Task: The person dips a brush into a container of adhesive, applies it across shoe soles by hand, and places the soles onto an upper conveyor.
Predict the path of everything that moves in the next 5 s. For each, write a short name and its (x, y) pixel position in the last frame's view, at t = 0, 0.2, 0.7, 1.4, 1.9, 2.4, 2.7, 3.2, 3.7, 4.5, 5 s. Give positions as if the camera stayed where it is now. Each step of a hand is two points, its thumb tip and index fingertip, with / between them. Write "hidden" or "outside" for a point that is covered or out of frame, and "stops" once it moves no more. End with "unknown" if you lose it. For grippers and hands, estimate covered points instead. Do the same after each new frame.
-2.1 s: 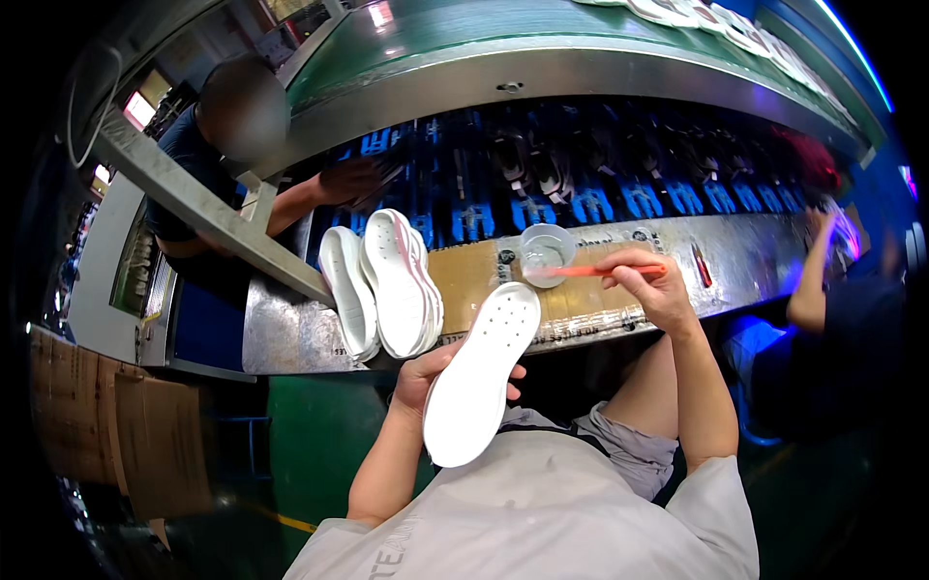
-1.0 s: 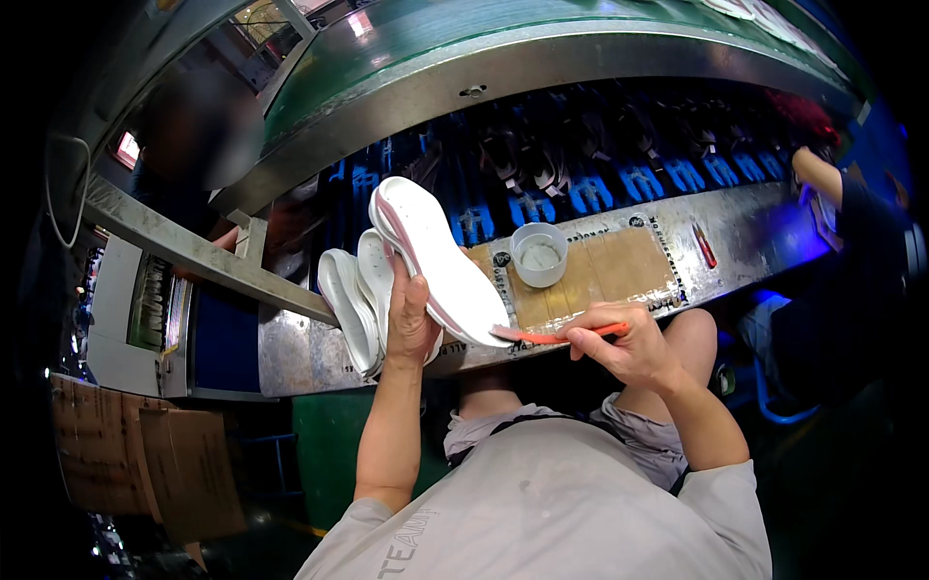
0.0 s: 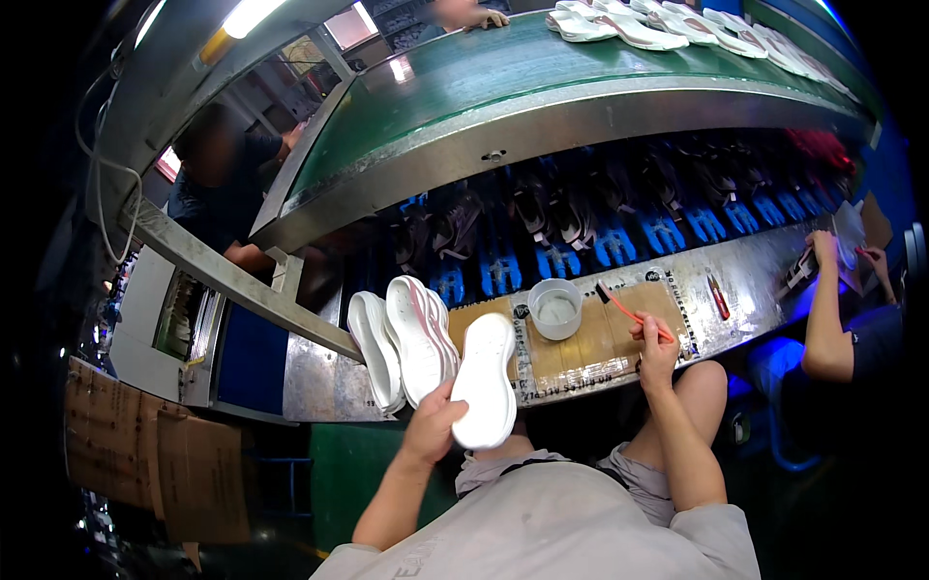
orange-handled brush: (634, 315) (630, 320) (625, 323) (607, 301) (578, 304) (554, 336) (559, 358) (539, 386) (537, 372) (609, 342) (603, 340)
white and pink shoe sole: (485, 380) (453, 285) (398, 69) (398, 69) hidden hidden hidden hidden hidden hidden hidden
white and pink shoe sole: (420, 336) (420, 336) (420, 336) (429, 351) (471, 371) (459, 346) (411, 321) (441, 361) (453, 361) (367, 54) hidden
left hand: (467, 406)/(477, 374) (401, 306)/(427, 268) (380, 217)/(375, 207) (445, 342)/(447, 335) (459, 382)/(507, 373) (483, 396)/(522, 349) (471, 379)/(476, 321) (470, 328)/(485, 321) (484, 347)/(461, 314) (365, 93)/(405, 83) (370, 344)/(348, 351)
right hand: (648, 319)/(636, 315) (644, 327)/(634, 322) (639, 329)/(631, 323) (622, 295)/(612, 297) (586, 301)/(583, 299) (574, 341)/(564, 337) (571, 363)/(567, 358) (561, 381)/(546, 386) (561, 353)/(531, 365) (641, 345)/(620, 343) (627, 337)/(612, 337)

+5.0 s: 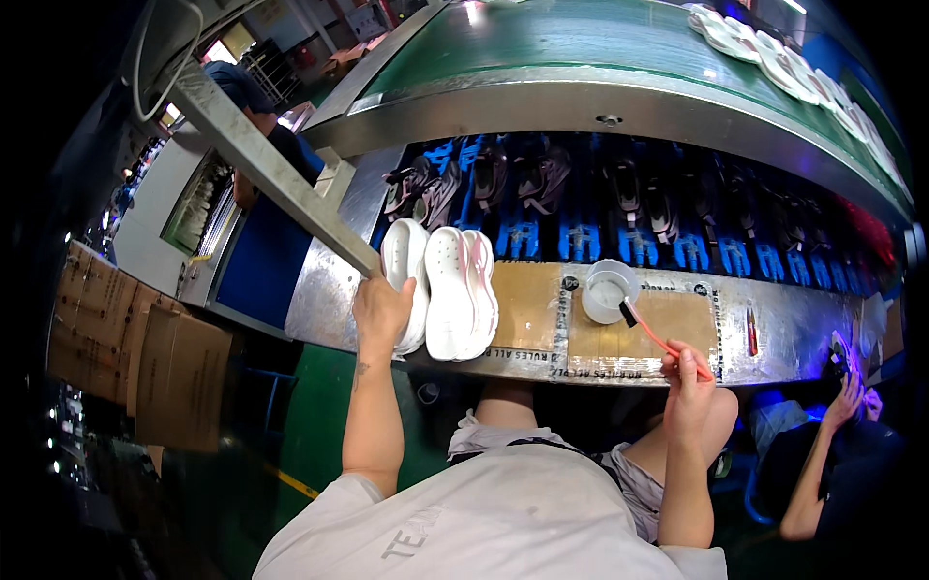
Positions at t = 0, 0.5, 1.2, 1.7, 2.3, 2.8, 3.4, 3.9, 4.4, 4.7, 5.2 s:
orange-handled brush: (665, 345) (636, 294) (652, 300) (618, 309) (585, 364) (577, 364) (661, 318) (671, 347) (640, 317) (616, 290) (626, 279)
white and pink shoe sole: (404, 283) (399, 281) (505, 345) (509, 380) (497, 289) (492, 273) (512, 333) (491, 10) (491, 10) (491, 10) hidden
white and pink shoe sole: (454, 293) (454, 293) (454, 293) (454, 293) (454, 293) (454, 293) (454, 293) (454, 293) (434, 284) (436, 291) (437, 304)
left hand: (410, 281)/(383, 282) (403, 287)/(380, 285) (464, 348)/(522, 332) (465, 344)/(538, 368) (458, 304)/(505, 274) (499, 338)/(476, 250) (466, 325)/(526, 323) (470, 29)/(523, 26) (458, 290)/(425, 277) (462, 289)/(405, 259) (427, 289)/(453, 280)
right hand: (690, 350)/(673, 345) (646, 291)/(644, 291) (675, 306)/(661, 302) (635, 309)/(624, 305) (604, 368)/(594, 361) (590, 355)/(568, 363) (690, 327)/(669, 318) (699, 358)/(680, 348) (662, 315)/(650, 314) (618, 288)/(615, 288) (638, 286)/(635, 282)

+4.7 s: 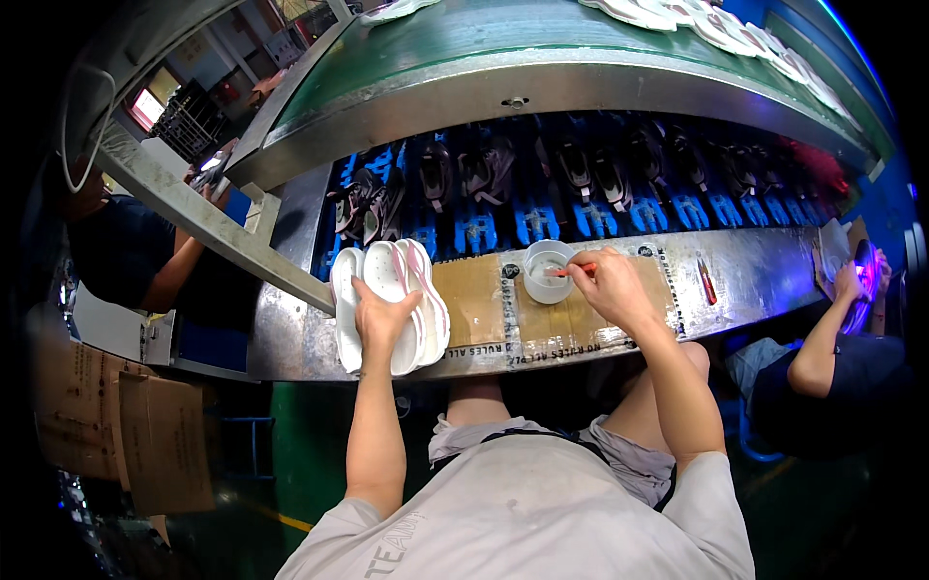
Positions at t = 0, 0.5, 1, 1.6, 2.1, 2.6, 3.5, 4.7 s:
orange-handled brush: (572, 270) (580, 257) (530, 304) (541, 322) (539, 349) (545, 337) (550, 303) (615, 277)
white and pink shoe sole: (390, 304) (390, 318) (420, 325) (395, 280) (445, 321) (458, 314) (428, 356) (441, 335)
left hand: (416, 296)/(354, 277) (381, 304)/(406, 289) (406, 349)/(448, 306) (450, 335)/(418, 266) (500, 347)/(464, 273) (503, 334)/(476, 280) (405, 328)/(466, 357) (419, 370)/(445, 345)
right hand: (574, 267)/(571, 267) (594, 263)/(590, 258) (552, 300)/(539, 295) (554, 325)/(545, 321) (559, 342)/(540, 348) (566, 317)/(530, 335) (564, 311)/(550, 306) (641, 276)/(623, 274)

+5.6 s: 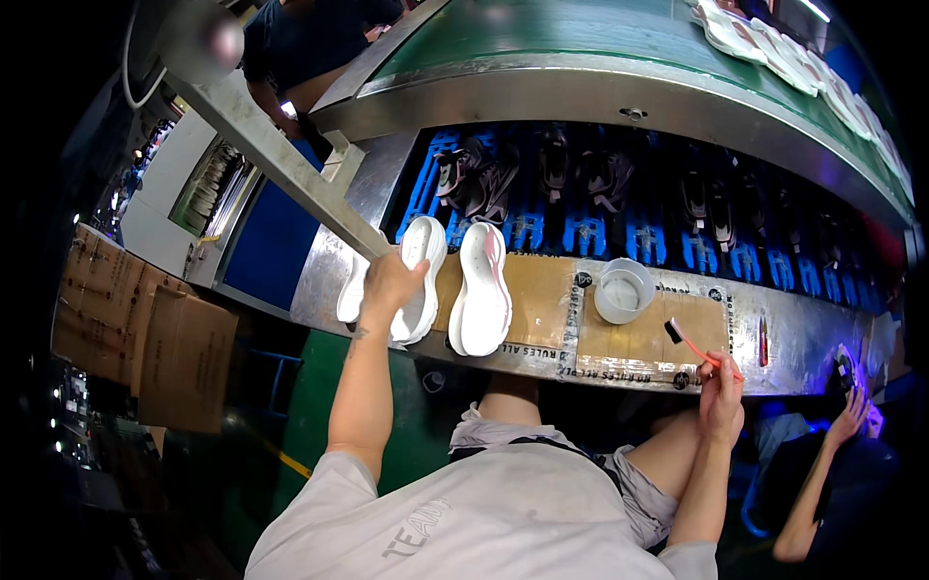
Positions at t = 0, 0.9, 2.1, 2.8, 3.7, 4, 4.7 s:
orange-handled brush: (703, 354) (663, 289) (614, 329) (599, 358) (652, 346) (662, 344) (642, 282)
white and pink shoe sole: (417, 278) (427, 283) (525, 343) (489, 262) outside hidden hidden
left hand: (421, 250)/(397, 254) (418, 273)/(420, 255) (505, 317)/(544, 297) (511, 320)/(479, 235) outside (475, 132)/(473, 124) (467, 308)/(449, 296)
right hand: (726, 362)/(713, 353) (674, 283)/(666, 280) (633, 329)/(622, 327) (620, 346)/(596, 355) (683, 353)/(662, 343) (681, 345)/(665, 341) (645, 290)/(644, 282)

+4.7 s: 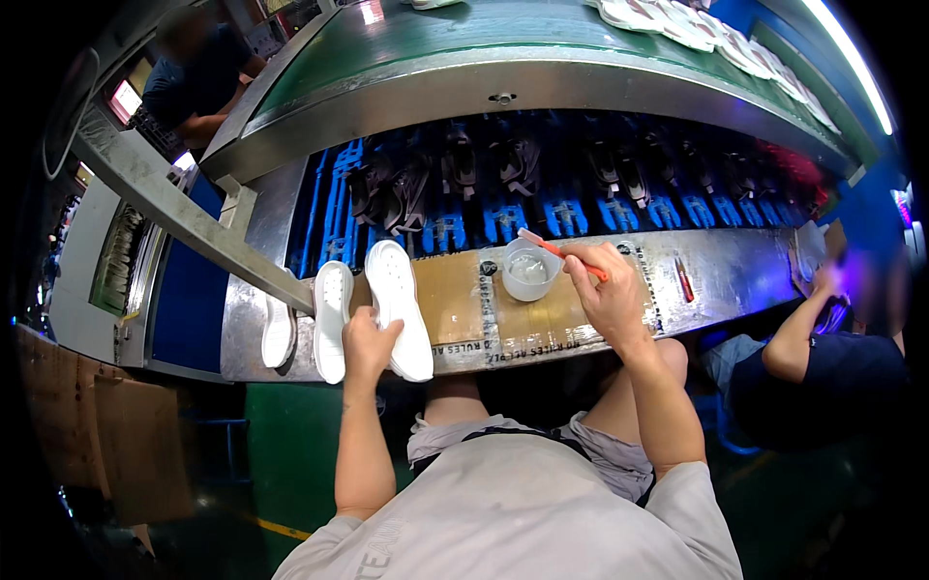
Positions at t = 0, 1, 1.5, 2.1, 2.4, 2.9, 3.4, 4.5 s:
orange-handled brush: (563, 255) (506, 300) (524, 328) (517, 379) (520, 341) (592, 296) (582, 318) (557, 253)
white and pink shoe sole: (399, 310) (434, 311) (399, 304) (430, 314) (433, 312) (433, 294) (548, 10) (548, 10)
left hand: (396, 322)/(375, 315) (418, 353)/(458, 297) (454, 348)/(420, 278) (457, 319)/(424, 261) (446, 310)/(415, 268) (383, 297)/(452, 275) (379, 51)/(417, 47) (317, 328)/(326, 308)
right hand: (568, 262)/(565, 255) (521, 306)/(512, 298) (540, 320)/(525, 326) (531, 375)/(511, 377) (543, 325)/(505, 341) (623, 298)/(599, 295) (609, 321)/(589, 317) (566, 250)/(563, 248)

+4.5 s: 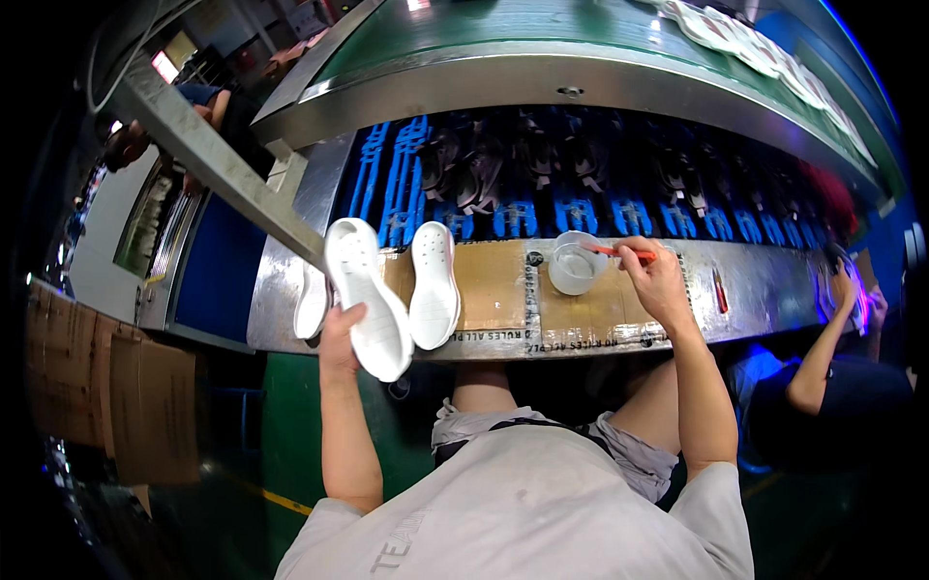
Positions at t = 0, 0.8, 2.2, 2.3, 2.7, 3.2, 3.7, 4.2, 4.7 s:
orange-handled brush: (617, 252) (585, 277) (556, 299) (574, 286) (661, 304) (628, 317) (597, 256) (599, 254) (547, 293)
white and pink shoe sole: (367, 299) (475, 370) (467, 261) (482, 283) (513, 195) outside outside hidden hidden
white and pink shoe sole: (433, 284) (433, 284) (433, 284) (433, 284) (433, 284) (433, 284) (435, 284) (435, 296) (462, 283)
left hand: (362, 306)/(371, 286) (434, 341)/(509, 360) (503, 332)/(449, 244) (471, 314)/(464, 261) (490, 170)/(510, 130) (409, 126)/(412, 113) (436, 303)/(416, 294) (407, 301)/(449, 286) (446, 322)/(485, 271)
right hand: (626, 251)/(622, 248) (599, 272)/(588, 274) (586, 284)/(552, 297) (608, 278)/(578, 284) (691, 311)/(669, 305) (653, 320)/(634, 317) (605, 251)/(603, 253) (605, 250)/(604, 246) (561, 295)/(552, 287)

